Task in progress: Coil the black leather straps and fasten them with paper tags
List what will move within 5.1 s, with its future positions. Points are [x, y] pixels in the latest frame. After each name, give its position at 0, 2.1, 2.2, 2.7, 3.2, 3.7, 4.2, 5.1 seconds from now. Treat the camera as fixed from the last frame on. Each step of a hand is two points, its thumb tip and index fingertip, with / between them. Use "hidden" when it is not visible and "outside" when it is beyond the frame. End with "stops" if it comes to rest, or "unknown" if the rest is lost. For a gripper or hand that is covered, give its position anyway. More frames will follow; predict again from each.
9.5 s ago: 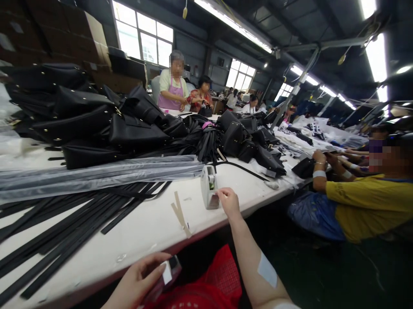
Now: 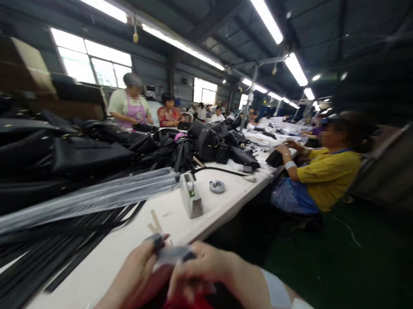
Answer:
black strap in clear plastic sleeve: [169, 252] [177, 249] [177, 244] [184, 259] [173, 273] [156, 229] [180, 268] outside
right hand: [180, 273]/[175, 296] [188, 268]/[187, 267] [182, 276]/[182, 265] [199, 275]/[196, 305] [199, 270]/[194, 264] [177, 280]/[171, 305] [203, 242]/[189, 241] [167, 282]/[168, 285]

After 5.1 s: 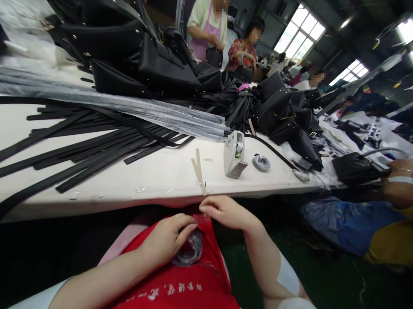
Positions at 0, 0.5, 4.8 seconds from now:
paper tag strip: [198, 174] hidden [214, 173]
paper tag strip: [199, 163] [190, 162] [202, 164]
right hand: [200, 211]/[198, 212] [200, 173]/[199, 173] [236, 187]/[234, 181]

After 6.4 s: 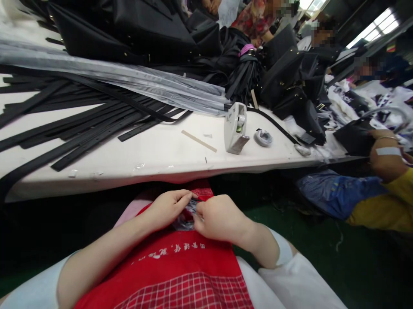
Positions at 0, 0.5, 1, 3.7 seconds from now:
black strap in clear plastic sleeve: [187, 215] [193, 213] [199, 211] [194, 195]
right hand: [196, 215]/[201, 217] [198, 200]/[200, 199] [193, 191]/[195, 197] [243, 147]/[238, 154]

